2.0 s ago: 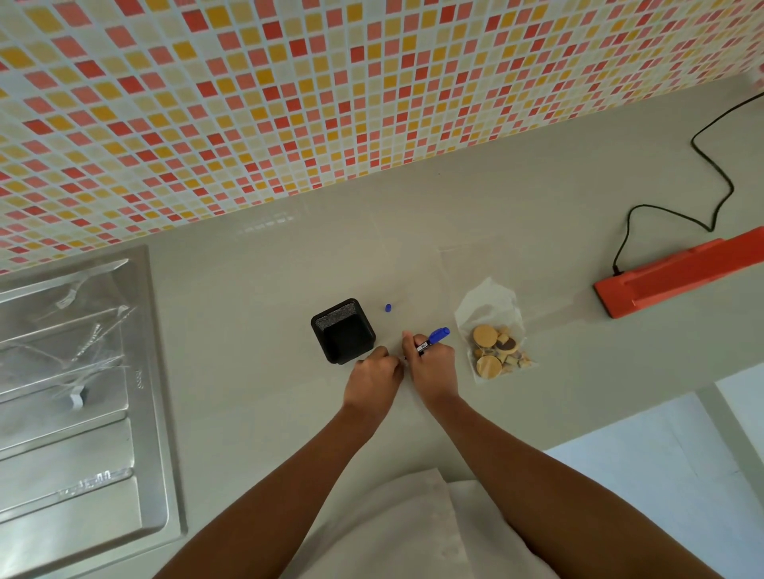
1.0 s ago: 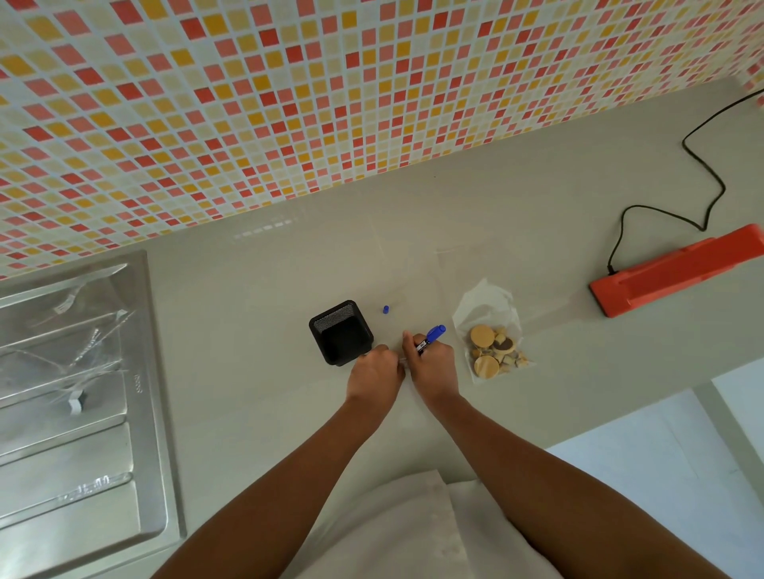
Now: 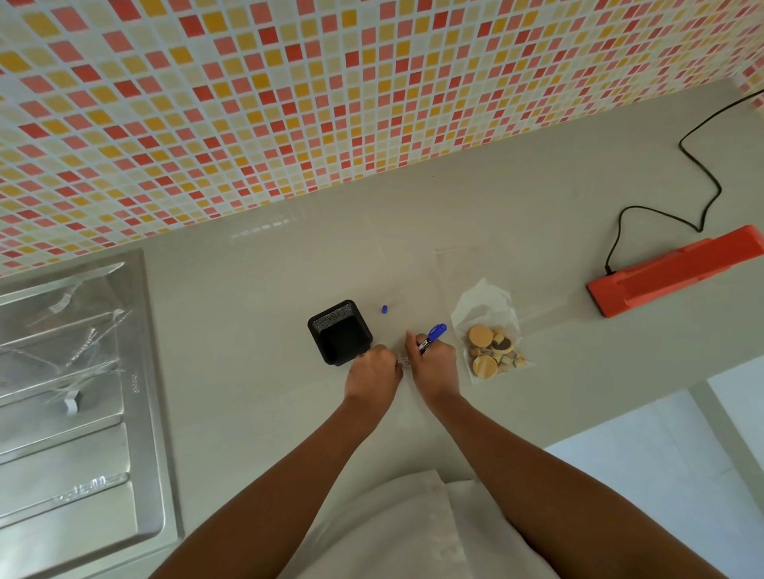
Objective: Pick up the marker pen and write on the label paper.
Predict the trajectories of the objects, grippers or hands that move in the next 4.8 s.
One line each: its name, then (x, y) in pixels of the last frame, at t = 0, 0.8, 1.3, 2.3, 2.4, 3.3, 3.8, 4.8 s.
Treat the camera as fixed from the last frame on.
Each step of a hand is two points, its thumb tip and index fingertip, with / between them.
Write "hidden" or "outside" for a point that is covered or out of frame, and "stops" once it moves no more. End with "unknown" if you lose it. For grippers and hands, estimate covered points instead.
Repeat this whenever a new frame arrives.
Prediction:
blue marker pen: (429, 340) (427, 344) (429, 343) (429, 344) (429, 344) (439, 343) stops
left hand: (393, 356)/(387, 364) (395, 356)/(387, 365) (394, 356)/(387, 364) (395, 356)/(387, 363) (395, 356)/(388, 362) (393, 361)/(392, 362) (397, 365)/(397, 372) (385, 300)/(390, 290)
right hand: (410, 334)/(417, 361) (407, 337)/(413, 366) (408, 337)/(413, 364) (409, 339)/(415, 366) (410, 339)/(416, 366) (419, 335)/(421, 363) (420, 325)/(410, 348) (436, 320)/(413, 348)

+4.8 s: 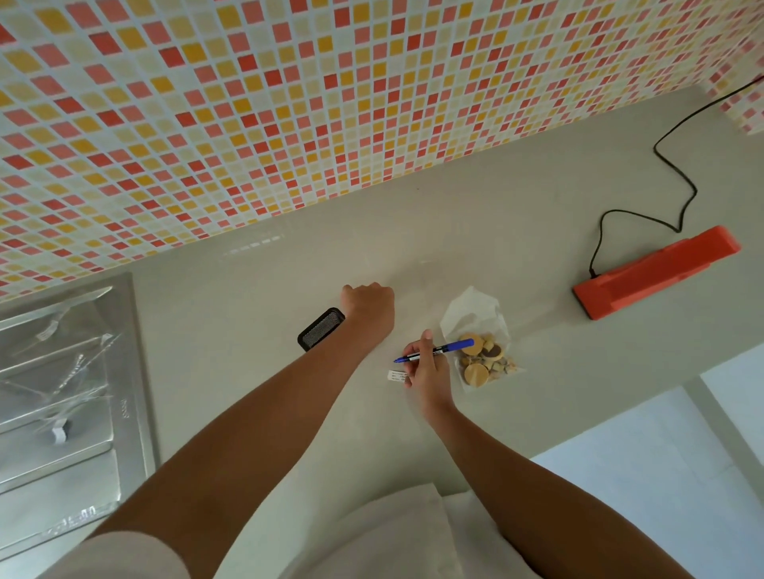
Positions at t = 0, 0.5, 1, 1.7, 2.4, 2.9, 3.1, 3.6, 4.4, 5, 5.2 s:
blue marker pen: (434, 351) (434, 348) (426, 345) (423, 346) (420, 348) (416, 346) (406, 354) (401, 358) (339, 313) (328, 341) (330, 340)
small blue pen cap: hidden hidden (379, 379) (386, 375) (385, 377) hidden hidden hidden (294, 308) (317, 327) (316, 332)
left hand: (374, 313)/(379, 303) (390, 323)/(387, 335) (374, 389)/(378, 381) (382, 385)/(383, 378) (380, 387)/(382, 380) (393, 375)/(397, 369) (387, 375)/(388, 370) (388, 382)/(389, 379) (308, 312)/(311, 315) (323, 332)/(324, 335) (322, 336)/(322, 334)
right hand: (425, 330)/(404, 360) (411, 336)/(407, 366) (413, 338)/(401, 367) (397, 344)/(397, 366) (394, 344)/(393, 369) (390, 348)/(386, 366) (407, 337)/(405, 362) (397, 346)/(400, 369) (397, 357)/(392, 360) (394, 374)/(395, 356) (403, 372)/(406, 370)

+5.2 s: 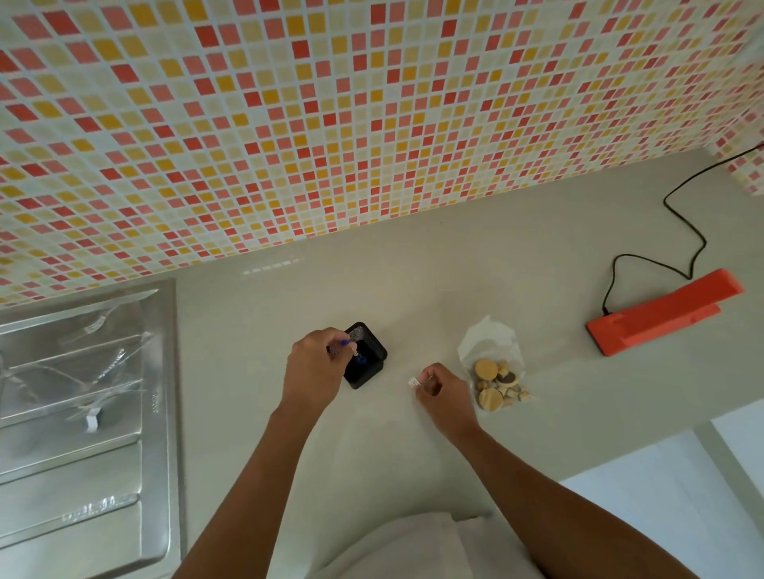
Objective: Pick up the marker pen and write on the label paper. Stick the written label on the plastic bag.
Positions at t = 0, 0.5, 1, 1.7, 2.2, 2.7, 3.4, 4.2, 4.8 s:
small blue pen cap: (344, 343) (327, 346) stops
small white label: (414, 382) (419, 392) (419, 397) (482, 370) (539, 349) (588, 331) (582, 314) (575, 306) (574, 305)
left hand: (350, 345)/(350, 343) (411, 376)/(416, 363) (413, 405)/(415, 389) (465, 371)/(472, 375) (529, 356)/(531, 362) (591, 332)/(592, 342) (584, 313)/(589, 320) (575, 309)/(581, 312) (572, 311)/(577, 314)
right hand: (420, 390)/(423, 388) (429, 397)/(428, 389) (431, 402)/(428, 394) (488, 371)/(499, 392) (551, 353)/(572, 367) (595, 332)/(607, 342) (585, 316)/(606, 321) (580, 309)/(603, 310) (583, 308)/(599, 316)

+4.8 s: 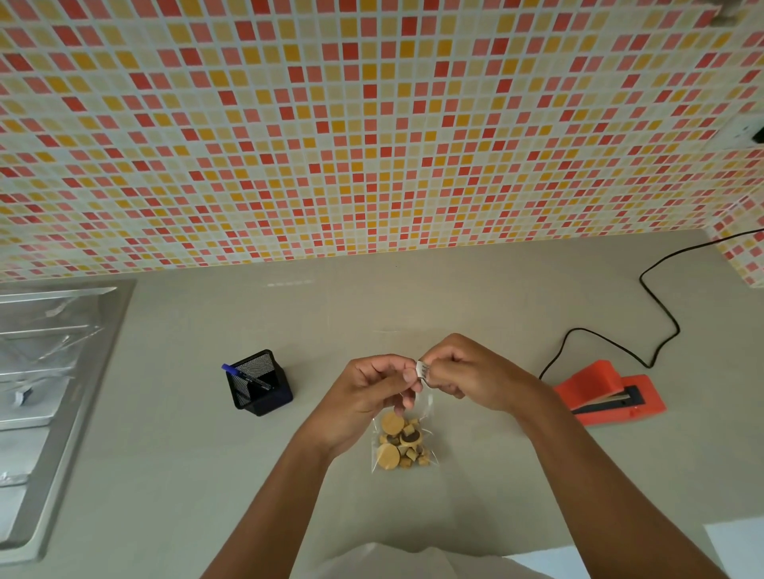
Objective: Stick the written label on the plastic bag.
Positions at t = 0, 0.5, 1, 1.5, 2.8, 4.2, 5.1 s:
small white label: (423, 370) (406, 349) (404, 354) (405, 351) (407, 350) (415, 350) (390, 388)
white label backing paper: hidden hidden hidden hidden hidden (397, 369) (348, 413)
left hand: (416, 376)/(424, 381) (397, 354)/(409, 359) (394, 354)/(403, 356) (396, 355)/(404, 351) (398, 353)/(405, 350) (382, 380)/(376, 363) (337, 418)/(340, 421)
right hand: (428, 375)/(449, 387) (415, 353)/(408, 343) (409, 361)/(405, 349) (407, 358)/(404, 350) (413, 351)/(407, 346) (424, 344)/(416, 352) (396, 389)/(392, 393)

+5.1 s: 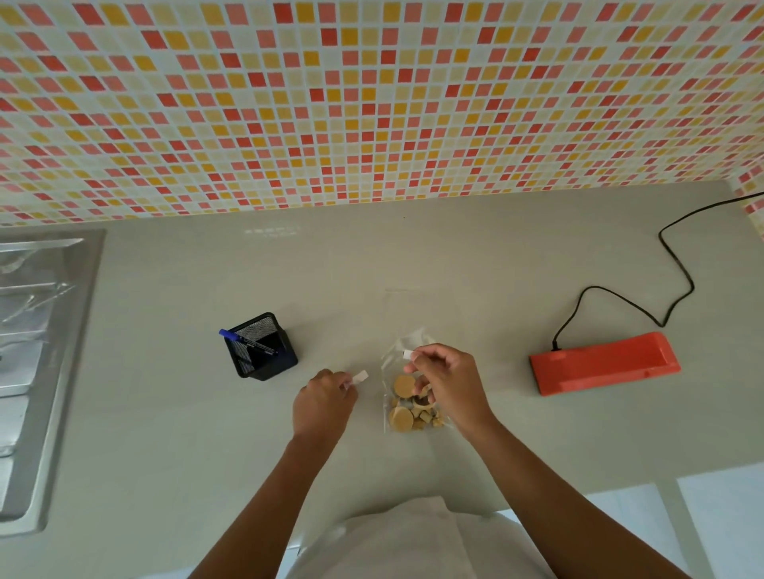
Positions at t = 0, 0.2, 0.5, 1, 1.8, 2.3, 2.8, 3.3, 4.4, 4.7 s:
left hand: (348, 383)/(351, 385) (360, 382)/(361, 384) (384, 353)/(391, 372) (400, 361)/(406, 366) (403, 360)/(407, 361) (402, 358)/(406, 359) (406, 355)/(407, 357) (402, 355)/(405, 358) (412, 351)/(409, 361) (406, 357)/(408, 363)
right hand: (415, 356)/(409, 359) (409, 357)/(405, 361) (412, 359)/(410, 359) (415, 370)/(411, 361) (419, 355)/(418, 356) (421, 354)/(421, 357) stops

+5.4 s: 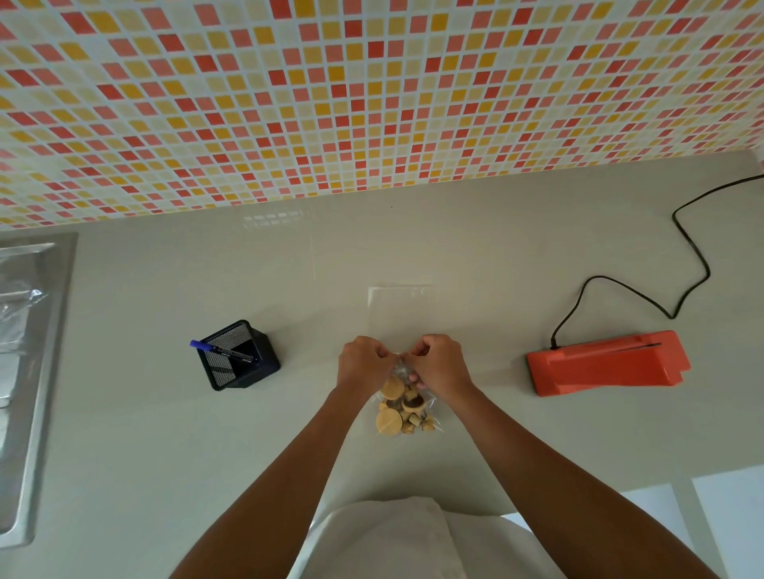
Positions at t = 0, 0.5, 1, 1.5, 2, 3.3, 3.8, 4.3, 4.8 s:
small white label: (400, 357) (401, 358) (402, 358) (403, 359) (402, 358) (402, 358) (402, 358) (399, 343) (389, 284)
clear plastic bag of biscuits: (402, 371) (402, 371) (402, 371) (402, 371) (402, 371) (402, 371) (403, 371) (402, 356) (391, 297)
left hand: (389, 359)/(388, 369) (390, 361)/(390, 368) (393, 360)/(391, 366) (393, 358)/(385, 360) (382, 363)/(380, 357) (394, 358)/(382, 359) (368, 365)/(358, 384) (370, 370)/(368, 378) (361, 310)/(360, 317)
right hand: (404, 356)/(414, 362) (404, 359)/(412, 363) (405, 359)/(417, 361) (413, 361)/(421, 363) (422, 362)/(424, 361) (411, 359)/(423, 360) (438, 370)/(440, 369) (428, 370)/(429, 358) (420, 307)/(423, 295)

